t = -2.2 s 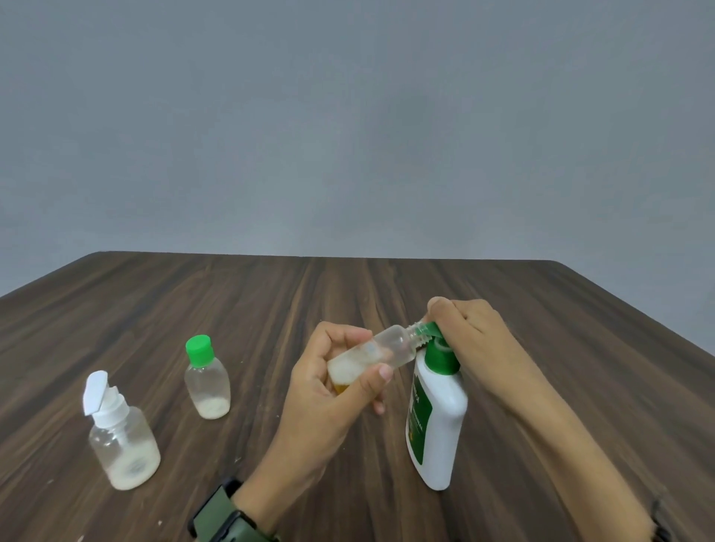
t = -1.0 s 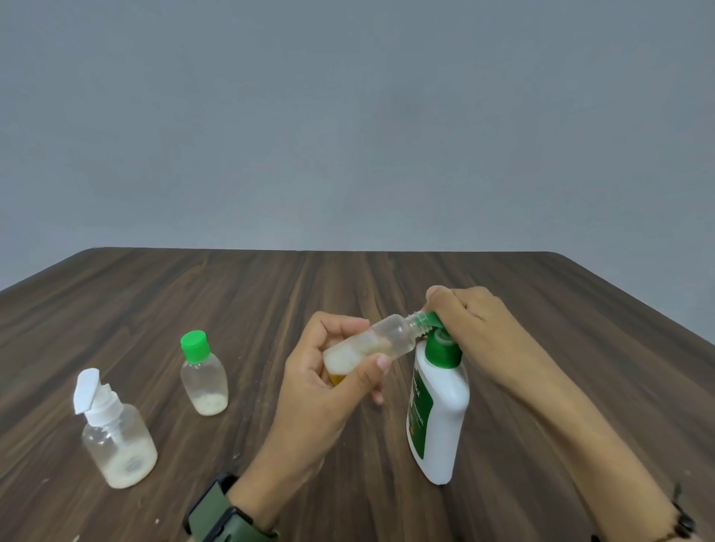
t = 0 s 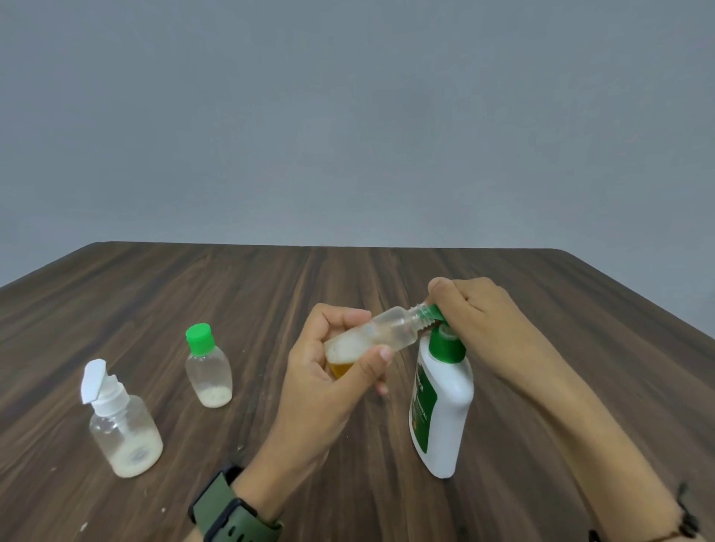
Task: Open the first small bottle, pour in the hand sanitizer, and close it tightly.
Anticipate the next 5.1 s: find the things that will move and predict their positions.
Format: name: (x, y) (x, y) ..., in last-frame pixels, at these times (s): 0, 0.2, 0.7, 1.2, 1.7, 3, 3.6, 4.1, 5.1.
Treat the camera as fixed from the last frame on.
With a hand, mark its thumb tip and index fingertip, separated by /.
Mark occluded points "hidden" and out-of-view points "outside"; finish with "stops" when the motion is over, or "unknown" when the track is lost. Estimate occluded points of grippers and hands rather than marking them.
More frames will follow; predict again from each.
small clear cylindrical bottle: (373, 338) (369, 349) (369, 342) (370, 341) (370, 340) (371, 344) (371, 346) (371, 355) (370, 348)
left hand: (397, 355)/(376, 325) (388, 368)/(370, 336) (389, 363)/(370, 331) (390, 362)/(371, 330) (388, 356)/(370, 325) (392, 363)/(370, 330) (391, 369)/(373, 333) stops
right hand: (431, 282)/(454, 324) (428, 298)/(451, 335) (429, 290)/(451, 332) (427, 282)/(457, 327) (426, 284)/(446, 325) (424, 287)/(441, 327) (429, 289)/(448, 332) (431, 300)/(444, 342) (423, 286)/(449, 329)

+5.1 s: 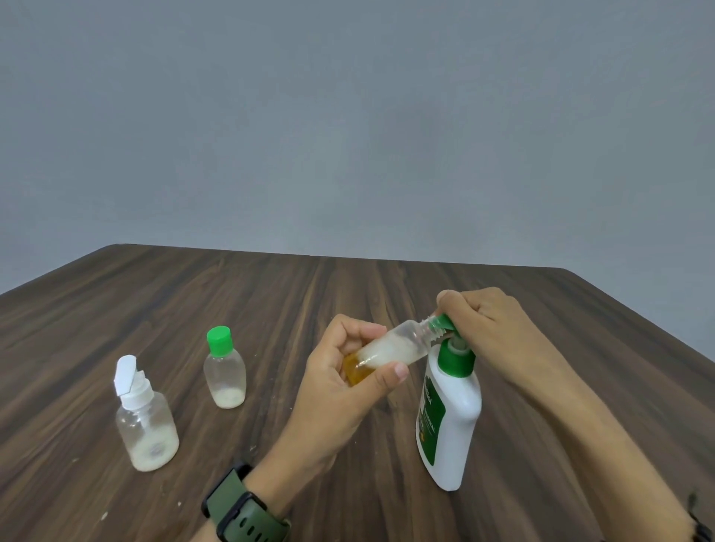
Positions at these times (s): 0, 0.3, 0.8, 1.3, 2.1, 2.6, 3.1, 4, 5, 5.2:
right hand: (440, 293)/(464, 335) (441, 310)/(463, 346) (446, 298)/(466, 339) (441, 293)/(455, 334) (441, 302)/(461, 341) (443, 293)/(461, 335) (440, 292)/(454, 336) (447, 295)/(464, 332) (440, 295)/(459, 333) (442, 291)/(460, 329)

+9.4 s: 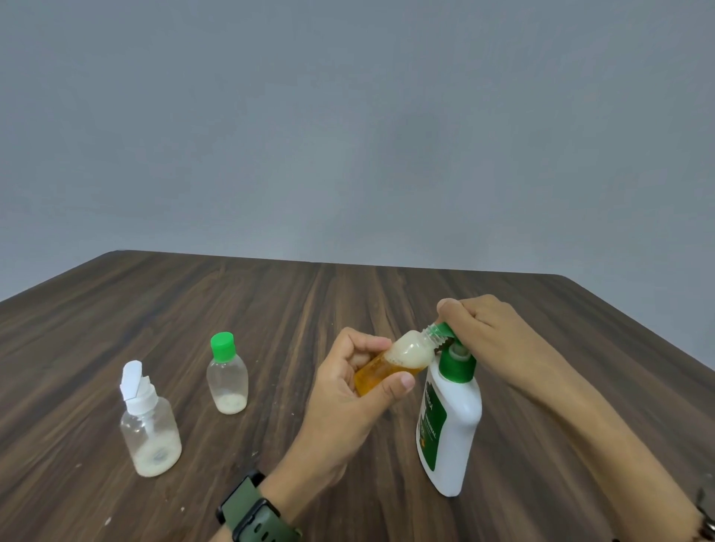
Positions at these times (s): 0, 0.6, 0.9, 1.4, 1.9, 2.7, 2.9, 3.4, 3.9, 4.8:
small clear cylindrical bottle: (397, 360) (397, 364) (401, 362) (400, 362) (399, 363) (399, 365) (403, 364) (402, 367) (402, 357) (267, 399)
left hand: (414, 382)/(391, 347) (412, 385)/(392, 350) (419, 384)/(396, 349) (420, 380)/(395, 344) (419, 381)/(407, 337) (412, 381)/(411, 342) (418, 381)/(416, 340) (419, 382)/(416, 344) (416, 366)/(411, 336) (284, 402)/(279, 373)
right hand: (441, 304)/(466, 338) (439, 306)/(451, 345) (444, 310)/(460, 346) (438, 301)/(457, 341) (444, 303)/(467, 339) (443, 303)/(453, 349) (447, 300)/(452, 339) (451, 304)/(454, 345) (441, 270)/(437, 310) (320, 408)/(313, 405)

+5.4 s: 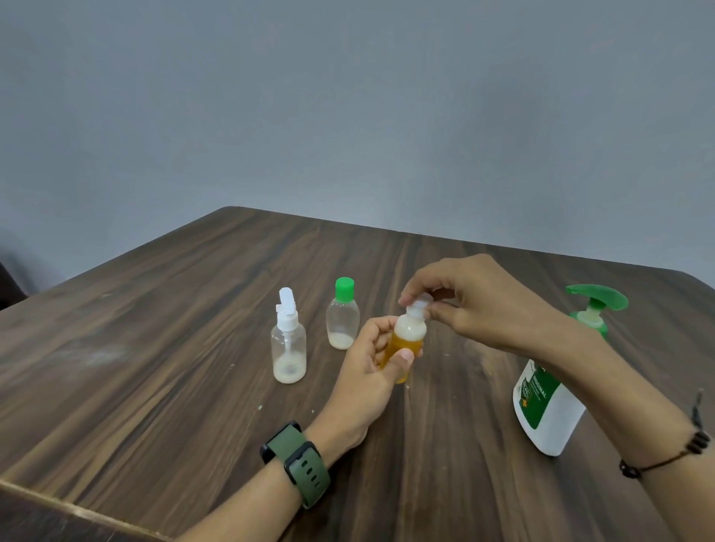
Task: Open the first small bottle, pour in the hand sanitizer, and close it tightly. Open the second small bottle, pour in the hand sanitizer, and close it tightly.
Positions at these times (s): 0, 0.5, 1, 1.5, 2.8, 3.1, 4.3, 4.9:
small clear cylindrical bottle: (404, 343) (411, 345) (412, 351) (420, 350) (428, 326) stops
small white bottle cap: (418, 307) (420, 305) (423, 313) (434, 315) hidden (437, 297) stops
small clear oval bottle: (343, 323) (343, 323) (343, 323) (343, 323) (343, 323) (360, 333) (379, 360) (365, 333)
small green bottle cap: (345, 288) (345, 288) (345, 288) (345, 288) (345, 288) (361, 303) (386, 321) (397, 352)
left hand: (412, 347)/(410, 322) (415, 350)/(413, 323) (420, 355)/(418, 329) (425, 358)/(426, 330) (359, 333)/(344, 301) (381, 347)/(349, 306) (385, 363)/(402, 345) (378, 341)/(384, 314)
right hand: (418, 302)/(397, 300) (414, 306)/(401, 304) (404, 314)/(406, 317) (425, 319)/(413, 313) (364, 276)/(355, 246) (356, 306)/(356, 295) (370, 332)/(378, 297) (398, 356)/(385, 338)

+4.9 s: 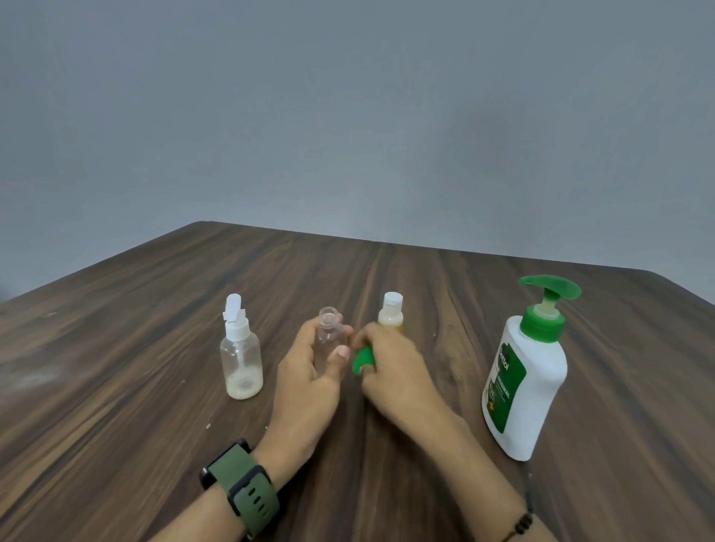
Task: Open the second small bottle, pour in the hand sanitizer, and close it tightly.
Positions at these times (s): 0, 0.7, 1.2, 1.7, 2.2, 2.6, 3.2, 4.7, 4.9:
small clear oval bottle: (330, 340) (453, 310) (507, 312) (499, 310) (489, 301) (490, 293) (487, 297) (477, 316) (479, 299)
small green bottle cap: (363, 359) (371, 362) (381, 367) stops
white and green sanitizer pump bottle: (525, 380) (525, 380) (543, 376) (537, 387) (538, 385) (537, 381) (540, 382) (534, 392) (537, 380)
left hand: (343, 347)/(347, 318) (467, 320)/(461, 275) (516, 325)/(518, 277) (506, 361)/(497, 310) (494, 325)/(482, 298) (495, 319)/(478, 292) (494, 319)/(476, 291) (490, 331)/(473, 303) (491, 320)/(472, 293)
right hand: (366, 364)/(352, 345) (545, 212)/(529, 225) (542, 251)/(520, 281) (542, 272)/(515, 300) (544, 273)/(523, 293) (547, 268)/(535, 285) (554, 264)/(542, 298) (539, 293)/(516, 316) (541, 276)/(517, 302)

